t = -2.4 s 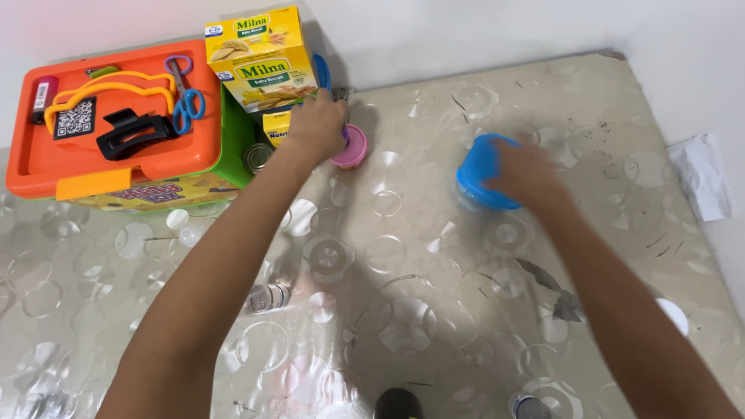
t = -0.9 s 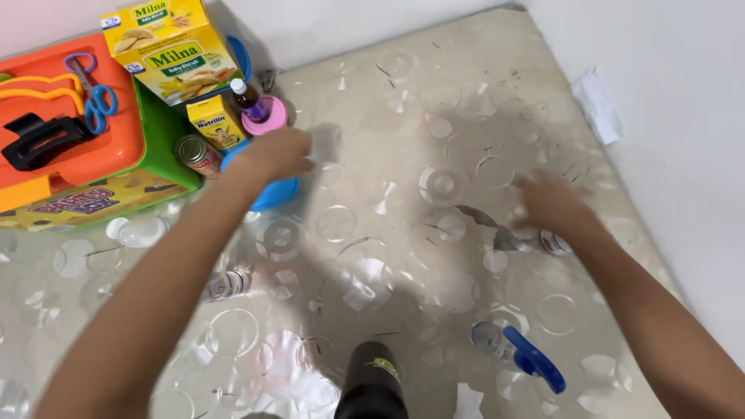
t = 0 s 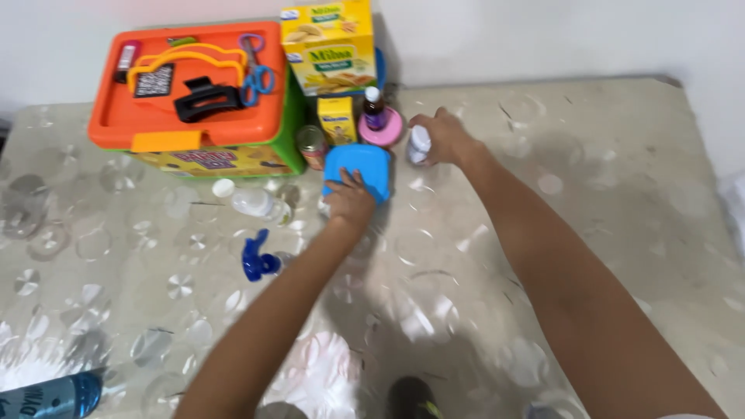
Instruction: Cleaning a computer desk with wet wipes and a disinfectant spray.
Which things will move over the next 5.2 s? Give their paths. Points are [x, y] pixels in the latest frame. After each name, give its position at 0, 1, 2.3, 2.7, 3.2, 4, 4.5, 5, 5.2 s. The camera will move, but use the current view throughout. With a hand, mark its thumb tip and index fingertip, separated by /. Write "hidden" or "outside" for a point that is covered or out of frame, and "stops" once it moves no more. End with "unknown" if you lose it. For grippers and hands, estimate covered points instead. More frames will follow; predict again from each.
square container with blue lid: [356, 175] [360, 185] [396, 249] stops
small jar with white lid: [419, 144] [428, 99] stops
clear spray bottle with blue trigger: [268, 260] [268, 260] [363, 255] [351, 269] [449, 325] outside outside outside outside
clear spray bottle with blue trigger: [545, 412] [545, 412] [545, 412] [545, 412] [545, 412] [591, 353] [416, 252] [314, 189] [313, 174]
left hand: [357, 196]/[353, 171] [371, 196]/[373, 189] [353, 262]/[353, 256] [369, 273]/[367, 286] [432, 335]/[436, 297] [622, 356]/[612, 337] [430, 222]/[417, 228] [306, 144]/[290, 160] [306, 128]/[290, 146]
right hand: [426, 166]/[411, 126] [524, 268]/[510, 232] [380, 297]/[386, 256] [382, 308]/[382, 278] [433, 301]/[437, 265] outside outside outside [735, 396]/outside

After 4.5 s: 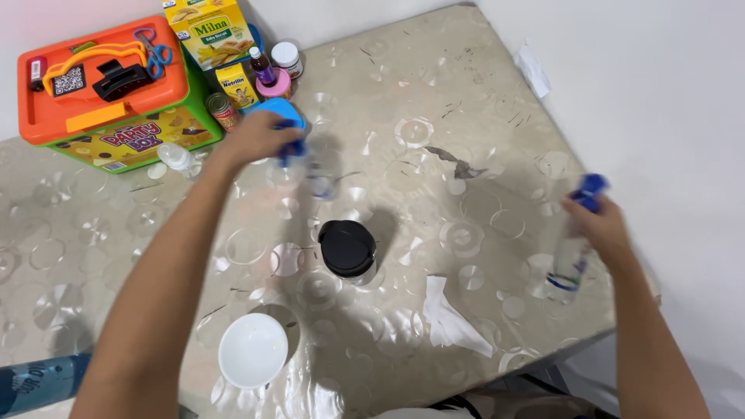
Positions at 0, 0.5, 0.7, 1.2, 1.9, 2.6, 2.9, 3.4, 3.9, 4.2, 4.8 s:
clear spray bottle with blue trigger: [574, 247] [609, 274] [539, 200] [257, 130] [233, 133] stops
clear spray bottle with blue trigger: [305, 166] [216, 151] [213, 141] [208, 145] [200, 146] stops
black flask with loop handle: [347, 249] [347, 249] [347, 249] [347, 249] [347, 249] [347, 249] [344, 256] [193, 234] [121, 163] stops
white wet wipe: [449, 321] [449, 321] [449, 321] [449, 321] [454, 264] [458, 221] [325, 183] [440, 114] [414, 159] [395, 189] [356, 119]
left hand: [299, 134]/[295, 144] [195, 114]/[188, 131] [194, 105]/[186, 124] [189, 115]/[174, 122] [197, 174]/[169, 162] [320, 279]/[297, 240] [384, 285]/[332, 246] [218, 233]/[147, 238] [131, 147]/[65, 151] [136, 169]/[63, 176] [218, 397]/[213, 376]
right hand: [564, 204]/[569, 207] [598, 237]/[611, 232] [528, 186]/[540, 169] [254, 124]/[243, 95] [277, 131]/[266, 88] [472, 275]/[471, 250] [350, 234]/[340, 216] [446, 160]/[445, 142] [543, 214]/[539, 197] [419, 245]/[413, 224] [380, 153]/[377, 137]

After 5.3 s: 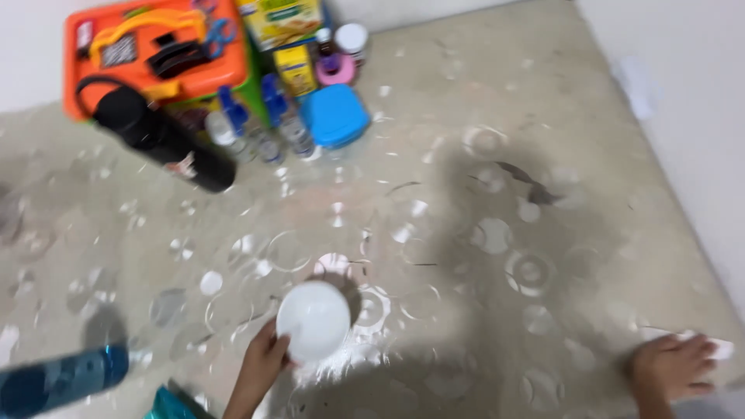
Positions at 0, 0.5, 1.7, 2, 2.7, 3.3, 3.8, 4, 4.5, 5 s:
white bowl: [313, 320] [479, 159] [384, 105] [377, 106] stops
translucent blue water bottle: [61, 381] [61, 381] [61, 381] [61, 381] [8, 383] [109, 166] [117, 154] stops
teal pack of wet wipes: [172, 405] [172, 405] [172, 405] [172, 405] [172, 405] [172, 405] [172, 405] outside outside outside
white wet wipe: [705, 347] hidden [588, 277] [464, 262] [212, 232] [183, 259] [175, 217] [159, 246] [254, 408] [586, 310]
left hand: [291, 336]/[291, 317] [439, 172]/[443, 158] [354, 122]/[358, 131] [347, 151]/[355, 159] [64, 379]/outside [121, 196]/[84, 170] [138, 395]/[128, 348] outside outside outside
right hand: [673, 335]/[705, 335] [412, 358]/[416, 333] [565, 293]/[589, 274] unknown

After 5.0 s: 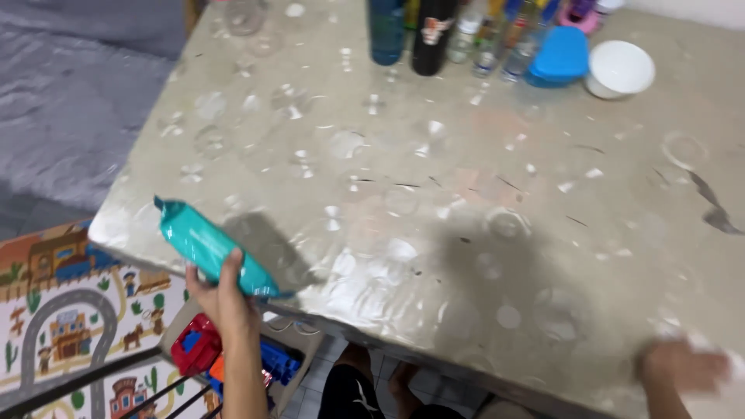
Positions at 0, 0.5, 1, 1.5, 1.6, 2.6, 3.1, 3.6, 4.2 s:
teal pack of wet wipes: [218, 250] [99, 186] [136, 138] [180, 97] [180, 97] [180, 97] [156, 107] [54, 132] [53, 332]
clear jar with pink lid: [244, 15] [244, 15] [244, 15] [244, 15] outside outside outside stops
white wet wipe: [704, 355] [338, 133] [341, 91] [344, 48] [387, 36] [196, 124] [351, 80] [215, 194] [313, 282]
left hand: [238, 253]/[190, 256] [146, 198]/[77, 200] [180, 171]/[121, 144] [234, 20]/outside outside outside [219, 159]/[178, 122] [149, 195]/[50, 187] [181, 300]/[51, 330]
right hand: [684, 334]/[718, 348] [312, 152]/[313, 136] [272, 111]/[273, 89] [298, 33]/[307, 14] [335, 13]/outside [188, 87]/[174, 73] [305, 71]/[308, 51] [191, 189]/[175, 175] [307, 303]/[289, 304]

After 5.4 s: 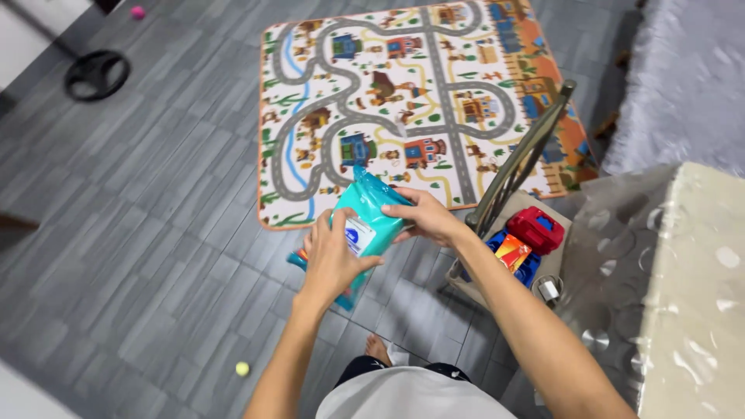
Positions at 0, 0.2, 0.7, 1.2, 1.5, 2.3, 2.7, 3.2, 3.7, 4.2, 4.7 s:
teal pack of wet wipes: [359, 230] [369, 213] [331, 135] [345, 50] [406, 43] [593, 243] [646, 370] [686, 377] [670, 358] stops
white wet wipe: hidden hidden hidden hidden hidden hidden [743, 398] outside outside outside outside
left hand: [379, 261]/[355, 217] [359, 217]/[360, 210] [323, 162]/[317, 163] [342, 89]/[342, 67] [391, 61]/[412, 42] [561, 232]/[609, 243] [627, 349]/[666, 353] [699, 378]/[703, 361] outside outside outside
right hand: [387, 210]/[381, 197] [393, 188]/[388, 180] [360, 114]/[355, 111] [361, 27]/[357, 10] [417, 45]/[411, 38] [614, 250]/[620, 241] outside outside outside outside outside

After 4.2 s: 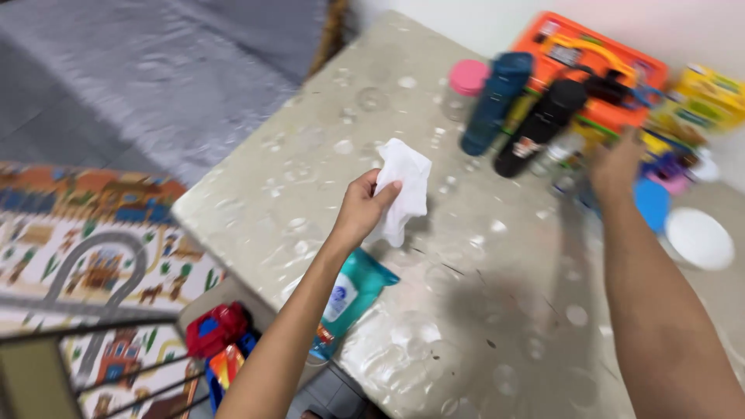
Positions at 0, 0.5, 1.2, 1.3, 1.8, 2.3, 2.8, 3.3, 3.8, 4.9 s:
clear spray bottle with blue trigger: [600, 180] [414, 171] outside outside outside outside outside outside outside outside
white wet wipe: [403, 189] [209, 238] outside outside outside outside outside outside outside outside
left hand: [398, 183]/[401, 186] [213, 238]/[214, 227] outside outside outside outside unknown
right hand: [599, 151]/[626, 128] [416, 133]/[414, 115] outside outside outside outside outside outside outside outside

